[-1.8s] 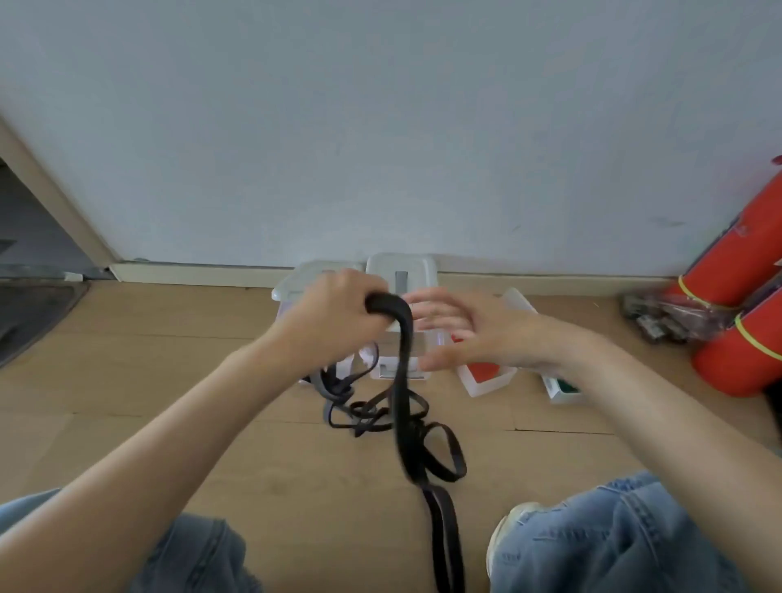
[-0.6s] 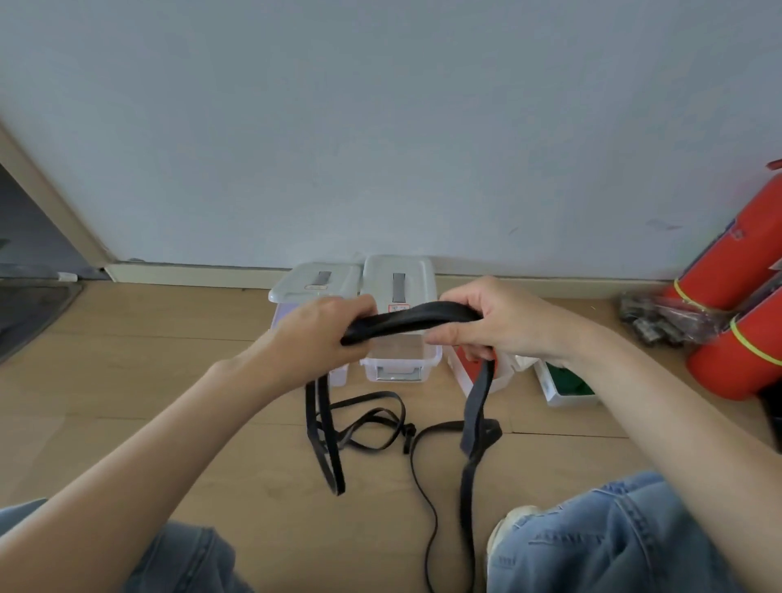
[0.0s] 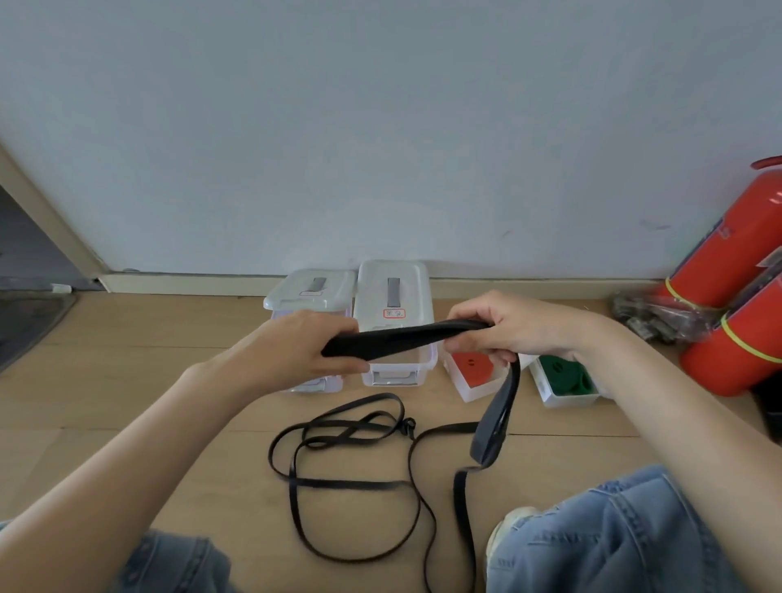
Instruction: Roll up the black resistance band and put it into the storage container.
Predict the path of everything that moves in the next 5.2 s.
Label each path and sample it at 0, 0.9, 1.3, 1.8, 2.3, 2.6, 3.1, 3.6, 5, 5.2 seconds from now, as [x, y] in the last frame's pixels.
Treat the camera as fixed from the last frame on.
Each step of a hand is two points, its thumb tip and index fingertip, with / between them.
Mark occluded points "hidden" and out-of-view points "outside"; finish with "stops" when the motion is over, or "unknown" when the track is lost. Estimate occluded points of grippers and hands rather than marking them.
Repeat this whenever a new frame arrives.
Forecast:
wide black resistance band: [506, 379] [503, 380] [492, 384] [410, 383] [431, 324] [427, 315] [416, 315] [414, 356] [388, 306] [394, 317]
left hand: [368, 364]/[353, 360] [349, 352]/[323, 323] [402, 370]/[392, 368] [376, 283]/[360, 314] [379, 319]/[384, 327] [401, 325]/[396, 339] [378, 316]/[389, 325] [396, 381]/[406, 379] [390, 330]/[389, 309] [389, 334]/[391, 318]
right hand: [437, 345]/[448, 350] [434, 308]/[462, 329] [415, 310]/[433, 327] [389, 380]/[387, 327] [387, 337]/[388, 325] [397, 319]/[402, 313] [375, 348]/[387, 308] [387, 376]/[375, 361] [388, 312]/[385, 291] [387, 321]/[380, 297]

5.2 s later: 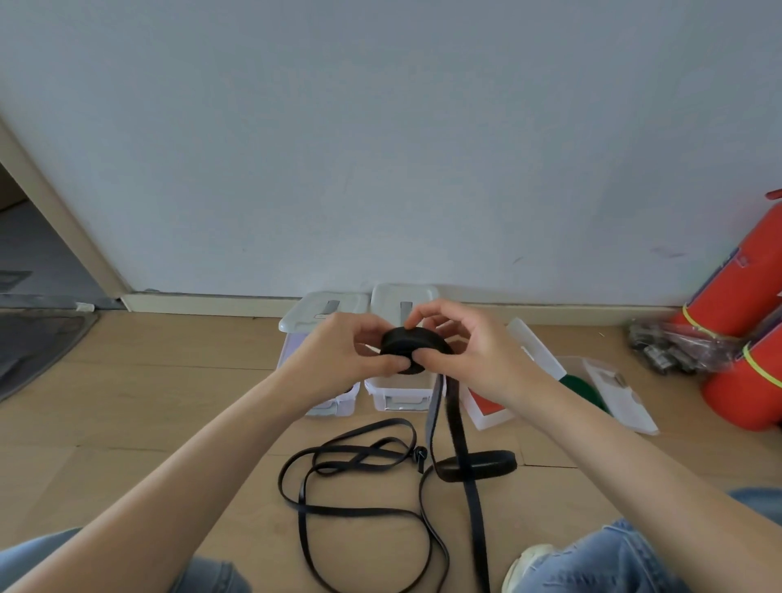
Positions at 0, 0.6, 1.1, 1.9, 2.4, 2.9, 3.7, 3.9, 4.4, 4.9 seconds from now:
wide black resistance band: [413, 346] [405, 322] [411, 360] [409, 359] [403, 315] [398, 317] [395, 316] [395, 322] [409, 359] [404, 356]
left hand: [408, 363]/[410, 346] [405, 330]/[397, 325] [410, 366]/[397, 361] [407, 366]/[409, 343] [397, 313]/[397, 313] [396, 333]/[397, 309] [381, 300]/[390, 299] [379, 303]/[389, 303] [405, 354]/[407, 341] [403, 356]/[405, 337]
right hand: [406, 349]/[401, 326] [408, 336]/[423, 315] [407, 353]/[401, 330] [424, 359]/[413, 341] [412, 324]/[430, 308] [419, 315]/[431, 288] [419, 329]/[426, 298] [421, 328]/[428, 300] [415, 344]/[407, 323] [420, 350]/[431, 330]

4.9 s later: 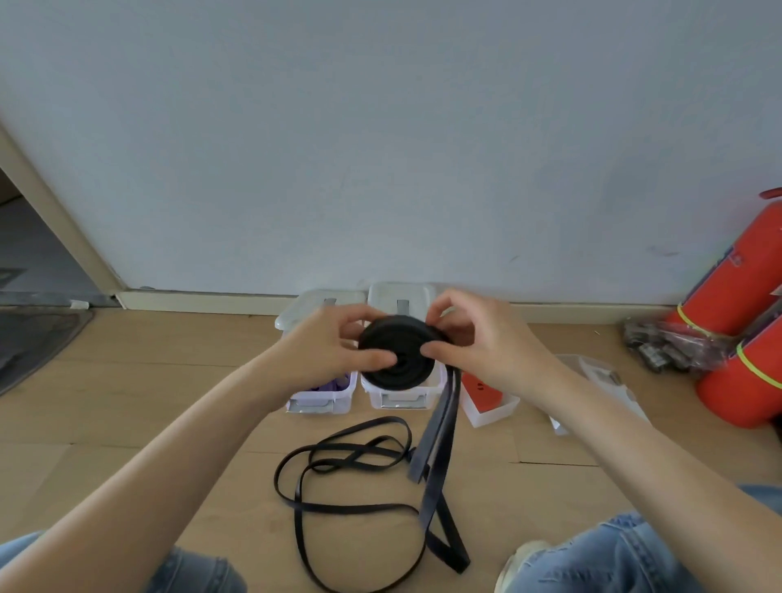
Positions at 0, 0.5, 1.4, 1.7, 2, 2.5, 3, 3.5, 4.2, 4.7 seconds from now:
wide black resistance band: [400, 352] [395, 324] [401, 367] [394, 346] [391, 360] [370, 330] [388, 359] [380, 366] [391, 354] [377, 335]
left hand: [398, 353]/[401, 333] [386, 315]/[389, 312] [402, 353]/[404, 342] [394, 308]/[394, 317] [399, 340]/[396, 339] [366, 276]/[370, 304] [407, 313]/[402, 322] [407, 323]/[405, 327] [403, 313]/[399, 318] [378, 283]/[383, 295]
right hand: [415, 347]/[426, 327] [414, 325]/[427, 303] [413, 352]/[410, 333] [413, 331]/[420, 311] [406, 342]/[415, 324] [393, 344]/[408, 325] [405, 337]/[407, 315] [398, 355]/[406, 324] [406, 337]/[413, 307] [410, 314]/[412, 300]

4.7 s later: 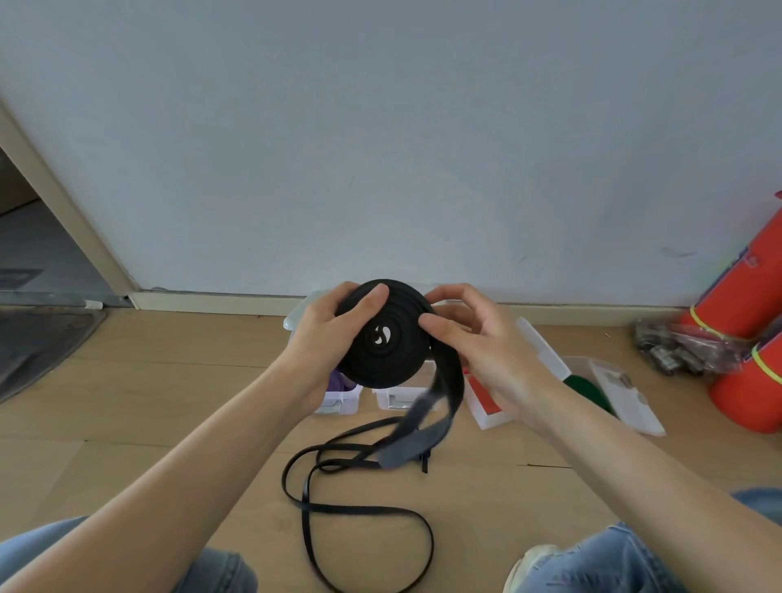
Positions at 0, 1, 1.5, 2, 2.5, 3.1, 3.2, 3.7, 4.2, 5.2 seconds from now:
wide black resistance band: [385, 335] [369, 346] [372, 341] [386, 369] [335, 328] [326, 328] [340, 328] [367, 374] [367, 353] [356, 325]
left hand: [386, 283]/[390, 296] [382, 286]/[384, 290] [383, 283]/[385, 281] [409, 310]/[413, 306] [339, 276]/[346, 270] [322, 276]/[326, 275] [340, 276]/[348, 273] [404, 330]/[408, 316] [392, 295]/[392, 293] [341, 258]/[360, 278]
right hand: [418, 315]/[420, 301] [417, 318]/[410, 310] [414, 320]/[409, 311] [408, 344]/[410, 323] [447, 361]/[449, 349] [466, 298]/[459, 327] [441, 336]/[446, 344] [406, 376]/[398, 338] [419, 332]/[420, 328] [418, 339]/[411, 326]

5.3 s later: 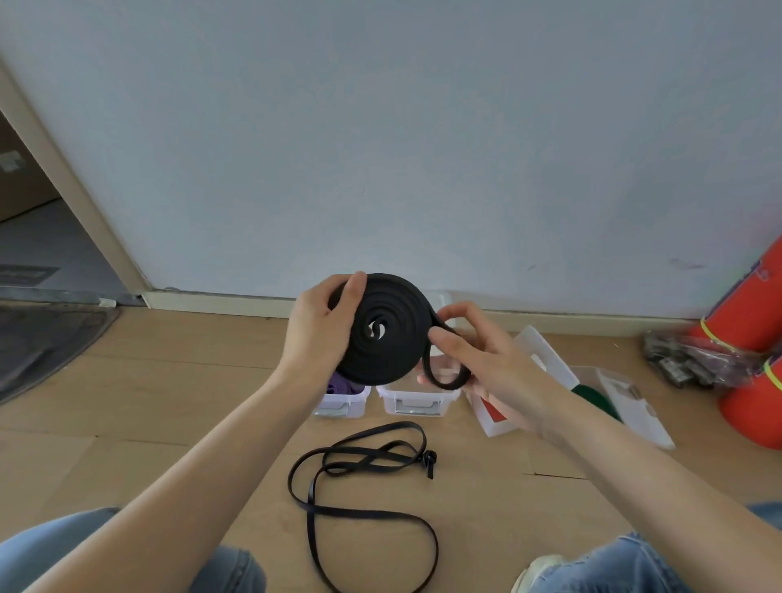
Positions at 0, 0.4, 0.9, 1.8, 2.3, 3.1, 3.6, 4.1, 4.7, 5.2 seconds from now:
wide black resistance band: [379, 330] [429, 345] [429, 348] [440, 388] [430, 384] [407, 396] [415, 396] stops
thin knotted black resistance band: [360, 489] [360, 489] [360, 489] [360, 489] [360, 489] [360, 489] [369, 497] [376, 493] [405, 447] [421, 416]
left hand: [355, 265]/[372, 278] [408, 299]/[417, 306] [408, 314]/[410, 326] [393, 407]/[396, 401] [385, 382]/[393, 361] [378, 397]/[382, 375] [365, 464]/[376, 452] [394, 446]/[407, 417] [456, 338]/[457, 351] [464, 349]/[457, 373]
right hand: [426, 334]/[426, 324] [449, 305]/[432, 287] [411, 392]/[445, 311] [438, 419]/[442, 376] [426, 411]/[434, 379] [399, 417]/[425, 376] [428, 457]/[429, 455] [426, 458]/[434, 441] [450, 315]/[438, 297] [480, 303]/[480, 292]

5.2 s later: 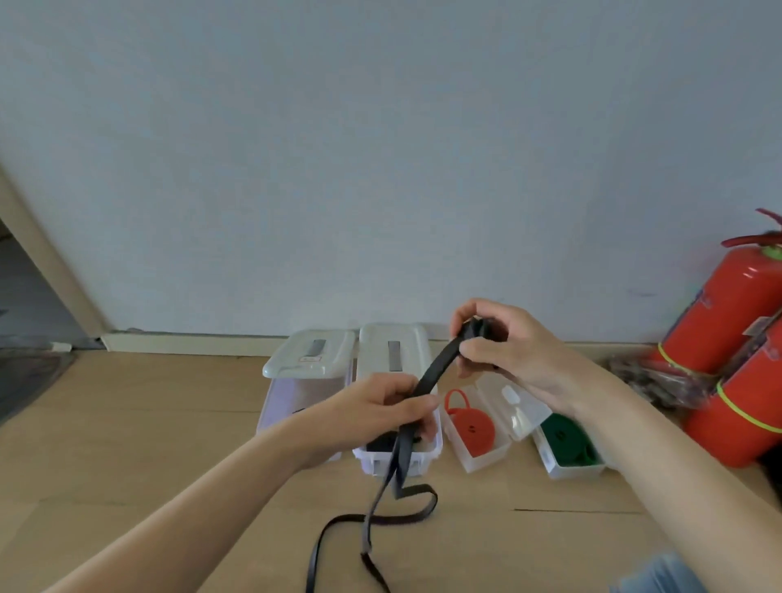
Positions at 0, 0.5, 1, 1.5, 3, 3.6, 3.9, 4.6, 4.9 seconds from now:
thin knotted black resistance band: [397, 471] [387, 464] [358, 503] [392, 442] [382, 404] [394, 331] [424, 381] [407, 368] [408, 382]
left hand: [438, 398]/[431, 423] [429, 344]/[437, 371] [422, 404]/[408, 428] [406, 396]/[409, 409] [413, 369]/[400, 401] [374, 311]/[367, 339] [421, 375]/[403, 383] [395, 346]/[382, 360] [404, 394]/[388, 408]
right hand: [450, 351]/[450, 341] [469, 313]/[474, 302] [423, 408]/[422, 411] [478, 310]/[464, 314] [434, 418]/[415, 383] [464, 397]/[459, 400] [421, 382]/[426, 396] [429, 443]/[409, 396] [440, 345]/[452, 367]

